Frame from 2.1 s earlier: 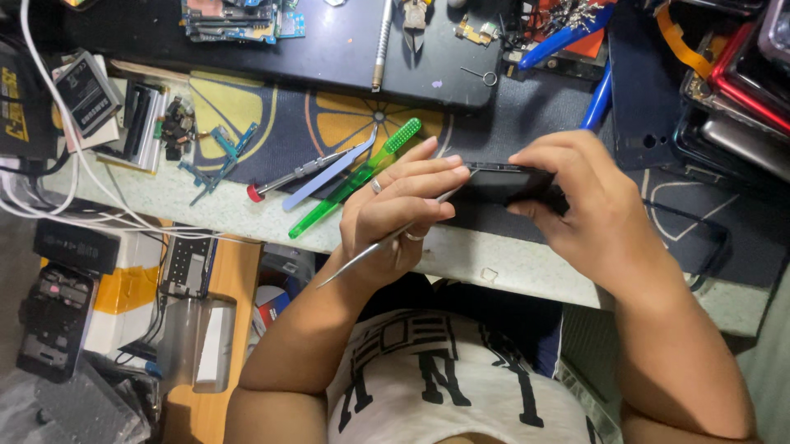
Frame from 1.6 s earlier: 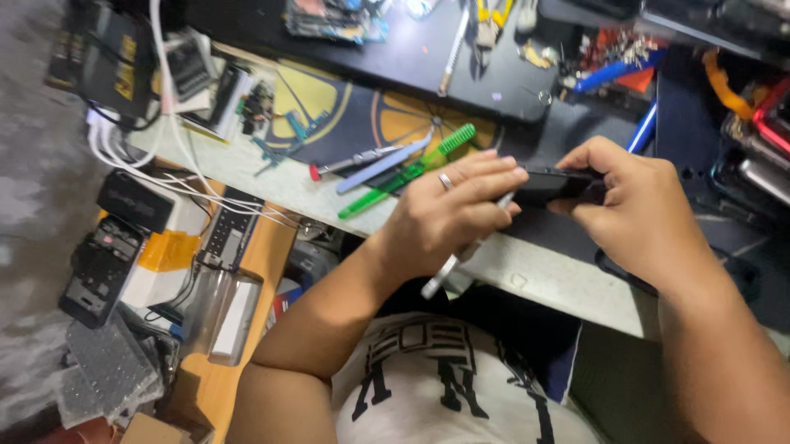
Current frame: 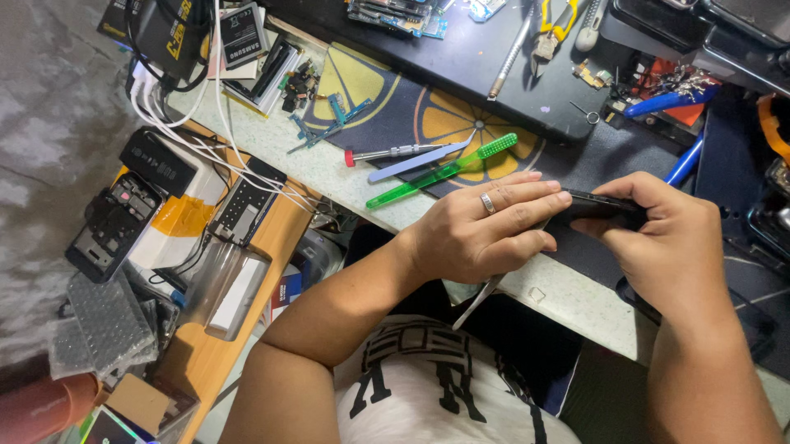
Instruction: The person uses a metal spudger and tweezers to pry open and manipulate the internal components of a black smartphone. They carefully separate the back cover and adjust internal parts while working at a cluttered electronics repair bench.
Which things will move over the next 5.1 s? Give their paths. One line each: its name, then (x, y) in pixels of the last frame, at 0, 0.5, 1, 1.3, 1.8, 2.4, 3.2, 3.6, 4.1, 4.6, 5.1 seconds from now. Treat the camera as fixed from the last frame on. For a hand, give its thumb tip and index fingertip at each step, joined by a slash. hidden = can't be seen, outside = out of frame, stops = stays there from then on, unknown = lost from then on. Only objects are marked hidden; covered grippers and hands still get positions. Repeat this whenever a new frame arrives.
black smartphone: (588, 208) (587, 206) (591, 205) (600, 206) (596, 204) (596, 201) (597, 203) (602, 205) (611, 212) (598, 210) (601, 211)
metal spudger: (496, 281) (515, 290) (542, 292) (537, 291) (527, 285) (524, 286) (522, 291) (545, 294) (571, 282) (535, 287) (527, 289)
left hand: (550, 247)/(543, 231) (554, 237)/(550, 227) (561, 236)/(563, 223) (562, 234)/(564, 231) (563, 249)/(567, 223) (554, 233)/(556, 222) (553, 243)/(557, 223) (568, 247)/(569, 217) (571, 238)/(571, 228) (560, 240)/(570, 228) (568, 246)/(576, 228)
right hand: (593, 222)/(594, 196) (592, 217)/(592, 195) (596, 215)/(596, 195) (602, 212)/(610, 196) (598, 221)/(598, 176) (589, 210)/(598, 196) (602, 217)/(612, 211) (605, 222)/(619, 215) (606, 220)/(618, 224) stops

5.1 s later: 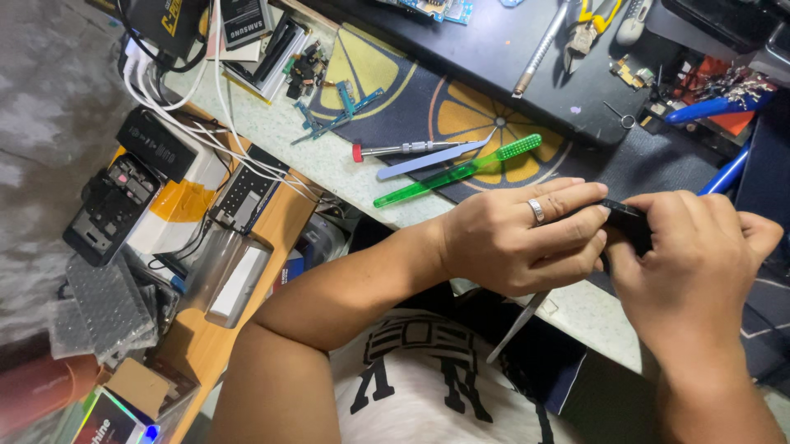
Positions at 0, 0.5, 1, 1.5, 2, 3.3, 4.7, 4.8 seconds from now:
left hand: (586, 256)/(595, 238) (587, 260)/(596, 238) (586, 256)/(595, 238) (584, 256)/(595, 238) (581, 252)/(593, 237) (571, 243)/(593, 230) (567, 236)/(580, 228) (568, 238)/(578, 228)

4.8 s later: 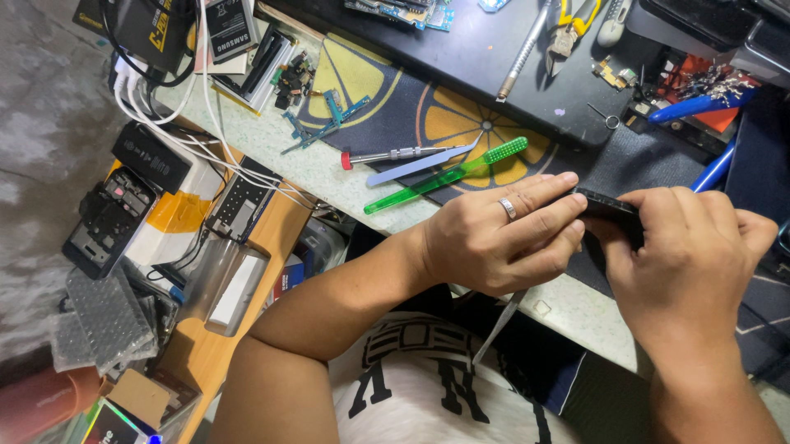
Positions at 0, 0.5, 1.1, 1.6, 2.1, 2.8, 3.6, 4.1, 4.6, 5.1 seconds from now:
right hand: (606, 225)/(629, 229) (606, 224)/(631, 230) (609, 226)/(631, 228) (607, 225)/(631, 230) (609, 226)/(632, 228) (603, 221)/(628, 221) (603, 220)/(629, 212) (600, 217)/(627, 199) (608, 219)/(627, 207) (601, 214)/(622, 203)

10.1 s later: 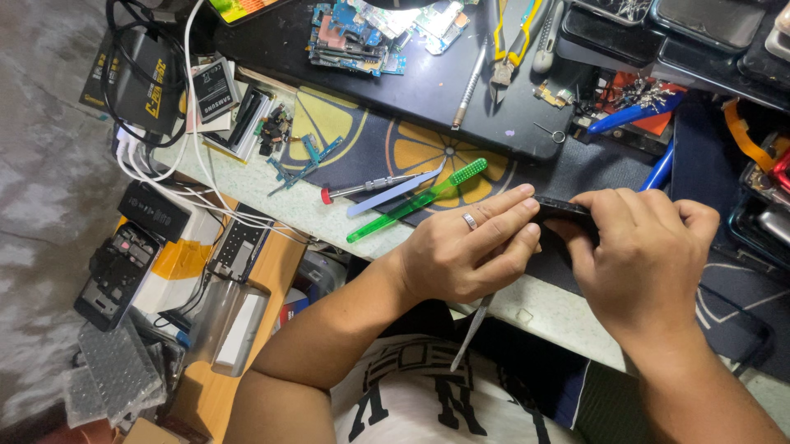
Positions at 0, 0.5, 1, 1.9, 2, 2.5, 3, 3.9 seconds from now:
black smartphone: (557, 211) (556, 211) (556, 210) (562, 215) (563, 215) (568, 220) stops
metal spudger: (486, 301) (486, 300) (482, 303) (496, 307) (493, 310) (505, 247) (499, 222) (533, 182)
left hand: (532, 238)/(527, 229) (527, 239)/(527, 227) (520, 241)/(523, 235) (534, 240)/(514, 245) (534, 236)/(513, 246) (521, 228)/(531, 220) (542, 231)/(531, 206) (549, 210)/(543, 197)
right hand: (563, 224)/(581, 207) (564, 225)/(580, 208) (560, 223)/(581, 208) (569, 220)/(583, 217) (580, 227)/(587, 220) (564, 217)/(586, 225) (556, 223)/(585, 224) (555, 223)/(585, 223)

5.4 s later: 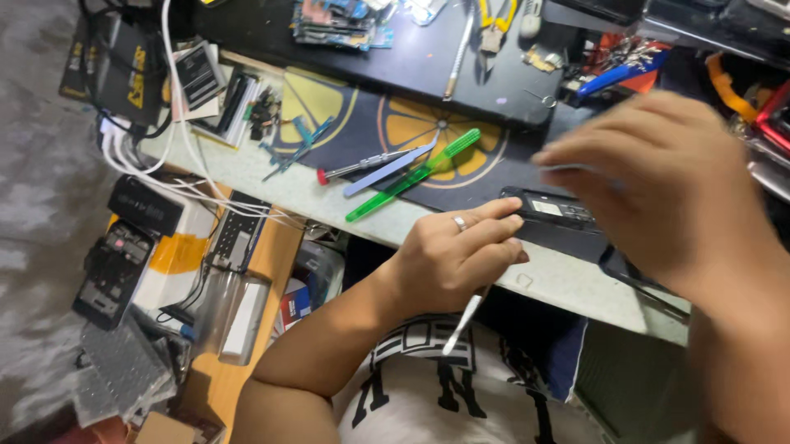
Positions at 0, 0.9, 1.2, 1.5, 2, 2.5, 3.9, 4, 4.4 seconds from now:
black smartphone: (562, 211) (524, 210) (513, 210) hidden hidden hidden (550, 217) (551, 217) (529, 209)
light blue tweezers: (389, 169) (389, 169) (370, 155) (368, 160) (365, 156) (364, 150) (433, 114) (441, 95) (402, 130)
red-capped precision screwdriver: (364, 164) (364, 164) (352, 147) (349, 152) stops
right hand: (561, 181)/(564, 159) (419, 151)/(420, 143) (429, 143)/(424, 141) (421, 147)/(418, 139) (408, 144)/(411, 137) (407, 142)/(405, 134) (468, 134)/(434, 86) (482, 140)/(455, 87) (417, 133)/(422, 127)

